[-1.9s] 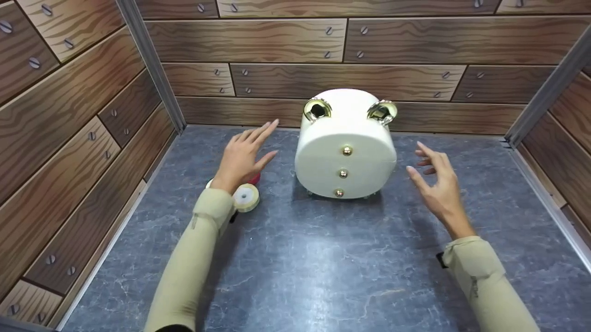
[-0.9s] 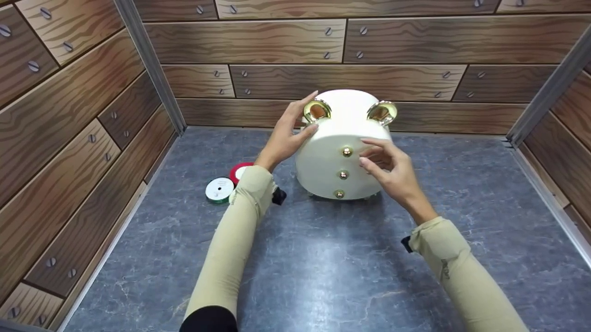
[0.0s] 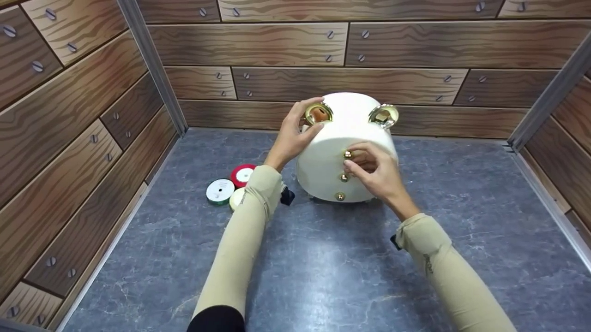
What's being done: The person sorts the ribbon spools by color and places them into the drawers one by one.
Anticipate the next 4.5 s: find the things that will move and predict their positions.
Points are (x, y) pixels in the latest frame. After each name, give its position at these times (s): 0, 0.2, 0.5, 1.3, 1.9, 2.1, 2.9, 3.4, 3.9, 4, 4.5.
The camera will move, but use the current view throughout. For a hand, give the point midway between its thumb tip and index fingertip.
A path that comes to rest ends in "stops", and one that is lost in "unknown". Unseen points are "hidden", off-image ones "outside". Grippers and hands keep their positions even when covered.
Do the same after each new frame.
cream arched drawer with gold knob: (348, 151) (348, 151) (348, 151) (347, 152) (347, 152) (347, 154) (347, 158) (349, 164) (349, 168) stops
right hand: (353, 162) (353, 162) (352, 162) (352, 162) (351, 163) (351, 164) (354, 174) (355, 184) (356, 190) (355, 190) (355, 195)

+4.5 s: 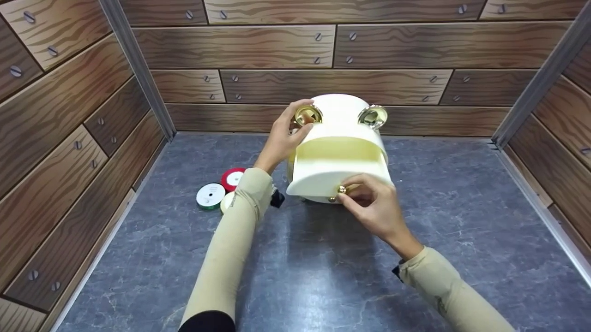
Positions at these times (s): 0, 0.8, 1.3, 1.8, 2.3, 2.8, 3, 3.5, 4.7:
left hand: (322, 119) (321, 119) (321, 119) (320, 119) (301, 124) (265, 150) (259, 167) (248, 200) (250, 213)

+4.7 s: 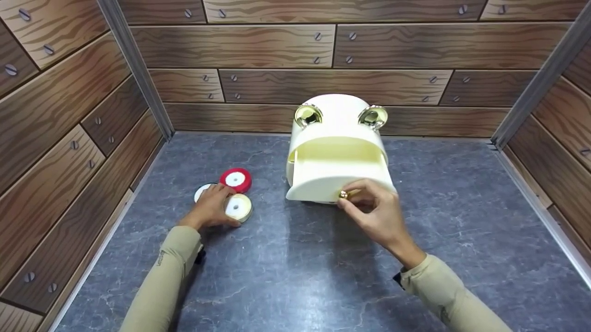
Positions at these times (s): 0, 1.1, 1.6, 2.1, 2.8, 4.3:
cream ribbon spool: (236, 207) (231, 194) (236, 185) (245, 178) (272, 158) (303, 161)
left hand: (249, 214) (245, 199) (249, 190) (258, 182) (283, 162) (309, 164)

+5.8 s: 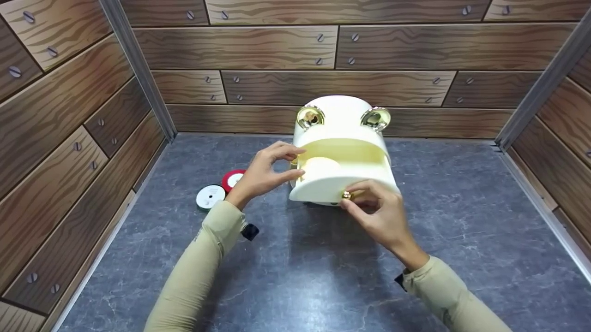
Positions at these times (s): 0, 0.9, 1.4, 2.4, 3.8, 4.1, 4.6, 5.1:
cream arched drawer with gold knob: (344, 177) (344, 177) (344, 176) (343, 168) (341, 158) stops
left hand: (314, 167) (318, 124) stops
right hand: (350, 201) (350, 201) (350, 200) (349, 188) (346, 170) (346, 168) stops

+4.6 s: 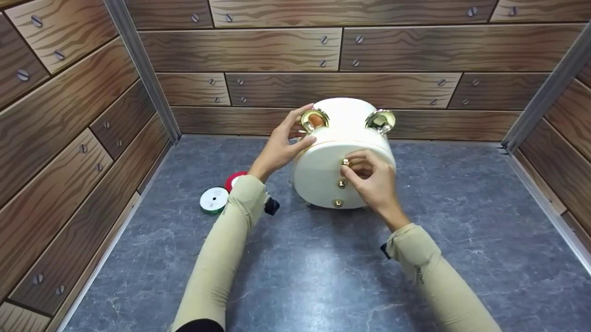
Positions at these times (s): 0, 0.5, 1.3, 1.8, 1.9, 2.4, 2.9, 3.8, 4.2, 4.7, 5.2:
right hand: (351, 168) (350, 167) (352, 170) (360, 185) (358, 187) (350, 191) (347, 190) (347, 189) (348, 192) (348, 193) (348, 199)

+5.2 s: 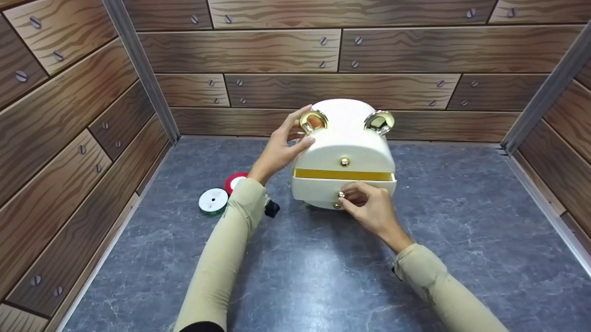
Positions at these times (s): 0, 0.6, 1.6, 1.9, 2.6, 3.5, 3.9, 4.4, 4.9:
cream rectangular drawer with gold knob: (343, 188) (343, 192) (345, 201) (346, 204) stops
left hand: (321, 129) (321, 129) (321, 129) (322, 129) (321, 129) (315, 132) (275, 152) (229, 187) (225, 206)
right hand: (347, 200) (348, 207) (349, 224) (350, 229) (350, 234) stops

